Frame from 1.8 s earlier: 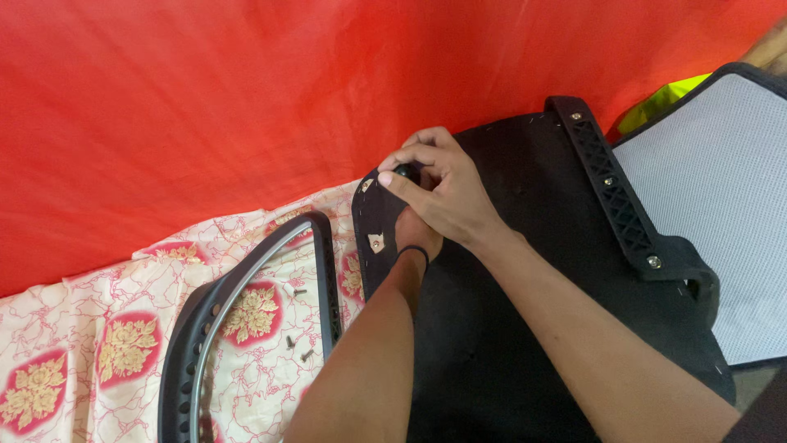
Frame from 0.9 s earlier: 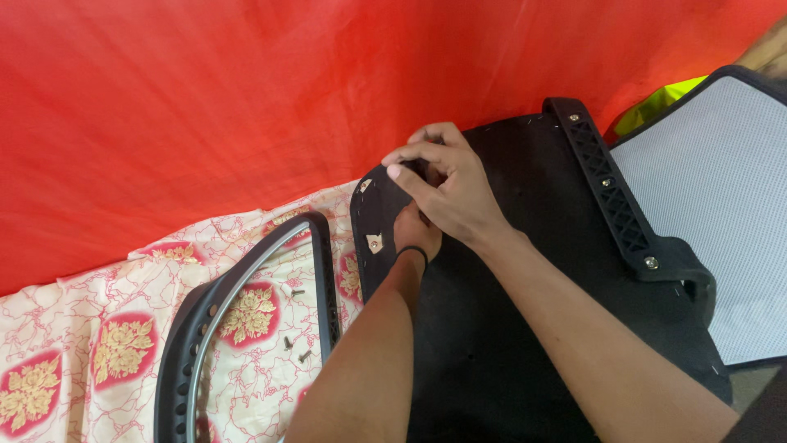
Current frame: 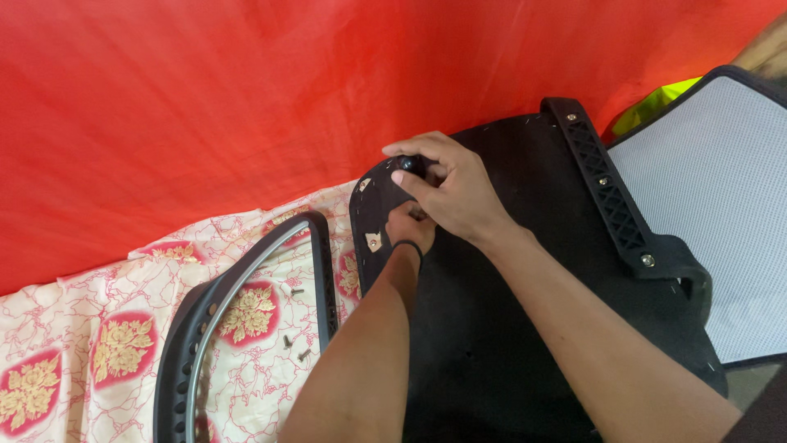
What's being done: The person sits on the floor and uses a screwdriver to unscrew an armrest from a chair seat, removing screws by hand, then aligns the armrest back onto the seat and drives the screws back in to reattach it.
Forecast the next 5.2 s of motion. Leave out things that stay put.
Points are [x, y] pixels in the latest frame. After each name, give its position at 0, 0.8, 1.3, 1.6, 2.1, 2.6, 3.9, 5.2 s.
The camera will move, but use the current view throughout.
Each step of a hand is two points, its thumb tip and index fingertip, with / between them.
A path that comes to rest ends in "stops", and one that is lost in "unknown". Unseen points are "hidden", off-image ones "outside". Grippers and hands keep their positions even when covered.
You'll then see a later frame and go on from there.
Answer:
black-handled screwdriver: [412, 169] [446, 189] [473, 224] [481, 237] [450, 318] [422, 338] hidden [364, 333]
left hand: [436, 214]/[427, 213] [353, 246]/[351, 247] [295, 291]/[279, 284] [394, 326]/[369, 303] [398, 360]/[373, 326] [406, 355]/[398, 317] [410, 321]/[404, 317] [407, 318]/[402, 311]
right hand: [399, 182]/[388, 154] [438, 185]/[445, 155] [461, 219]/[474, 193] [473, 233]/[485, 211] [444, 319]/[460, 292] [417, 340]/[438, 312] [396, 316]/[432, 314] [359, 339]/[356, 312]

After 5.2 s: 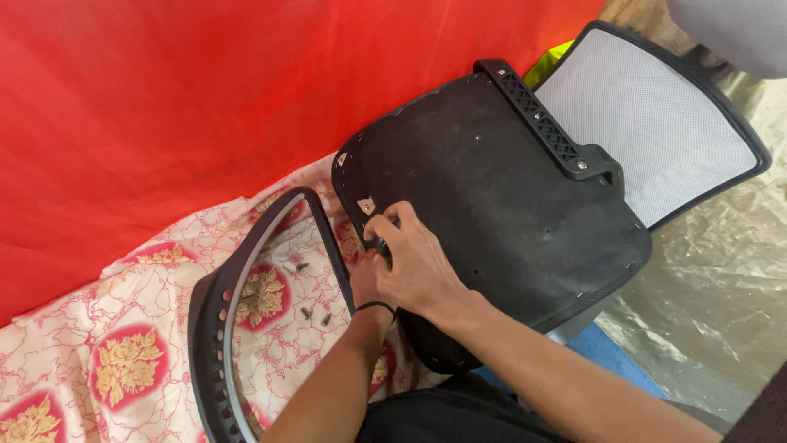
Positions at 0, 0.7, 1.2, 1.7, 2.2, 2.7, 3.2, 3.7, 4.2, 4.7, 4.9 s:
right hand: [379, 255]/[371, 233] [382, 253]/[374, 231] [391, 240]/[379, 220] [386, 241]/[374, 228] [384, 245]/[371, 229] [378, 242]/[363, 233] [375, 250]/[369, 232] [374, 253]/[376, 235] [370, 248]/[366, 233] [369, 245]/[368, 233] [380, 239]/[368, 228]

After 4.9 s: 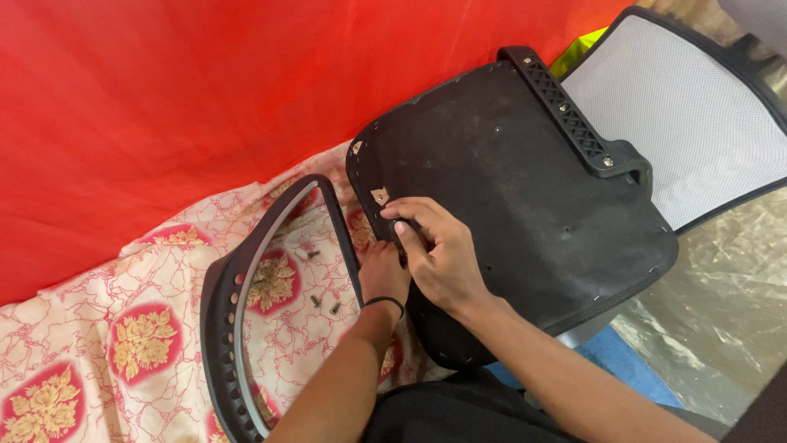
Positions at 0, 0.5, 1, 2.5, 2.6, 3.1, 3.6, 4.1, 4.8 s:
right hand: [399, 227]/[388, 215] [392, 228]/[378, 217] [392, 230]/[377, 221] [385, 232]/[379, 220] [384, 234]/[377, 221] [385, 236]/[378, 222] [381, 228]/[369, 219] [377, 238]/[370, 225] [378, 229]/[372, 216]

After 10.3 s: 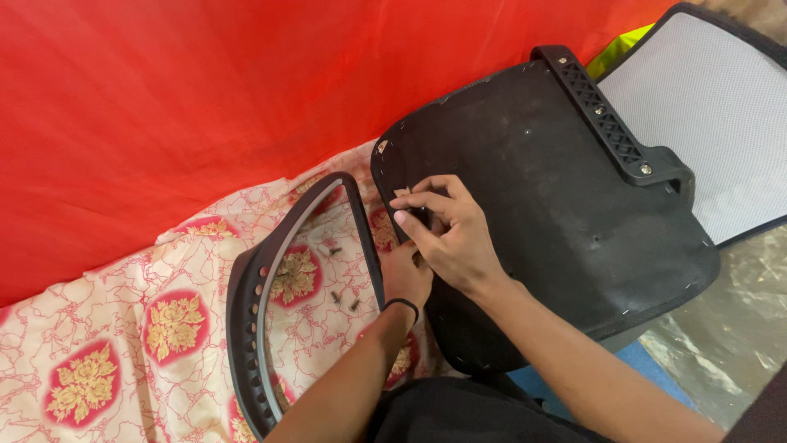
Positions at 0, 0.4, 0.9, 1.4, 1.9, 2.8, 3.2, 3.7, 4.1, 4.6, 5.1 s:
black-handled screwdriver: [418, 220] [419, 218] [424, 218] [417, 226] [424, 230] [432, 230] [420, 222] [422, 221] [419, 232] stops
left hand: [428, 250]/[429, 239] [432, 250]/[424, 248] [433, 256]/[424, 250] [424, 258]/[421, 250] [423, 262]/[420, 252] [434, 248]/[430, 246] [435, 237]/[432, 229] [433, 241]/[429, 229] [431, 241]/[421, 227] [427, 244]/[422, 243] [432, 240]/[422, 232]
right hand: [401, 216]/[396, 202] [409, 219]/[406, 194] [411, 217]/[408, 192] [403, 223]/[400, 204] [408, 222]/[405, 209] [418, 227]/[403, 215] [410, 223]/[399, 208] [406, 226]/[406, 205] [399, 243]/[402, 221] [415, 231]/[410, 214] [405, 235]/[405, 222]

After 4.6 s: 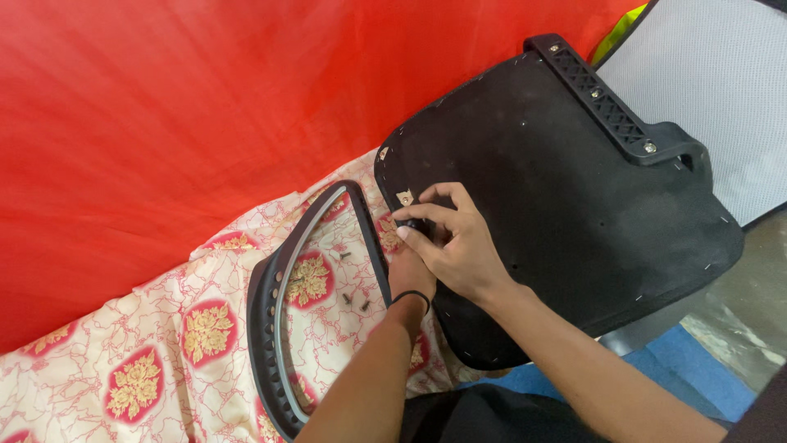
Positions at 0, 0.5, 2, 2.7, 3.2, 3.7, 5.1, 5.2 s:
black-handled screwdriver: [414, 229] [415, 234] [416, 226] [409, 220] [410, 213] [411, 218] [400, 225] [406, 227]
left hand: [433, 244]/[429, 244] [436, 241]/[427, 234] [437, 245]/[432, 247] [430, 254]/[423, 253] [432, 251]/[430, 245] [433, 253]/[429, 252] [431, 239]/[422, 239] [435, 232]/[426, 222]
right hand: [405, 233]/[399, 217] [395, 238]/[395, 225] [405, 220]/[386, 215] [405, 227]/[399, 203] [399, 224]/[397, 198] [408, 220]/[389, 203] [397, 236]/[382, 214] [384, 240]/[384, 222]

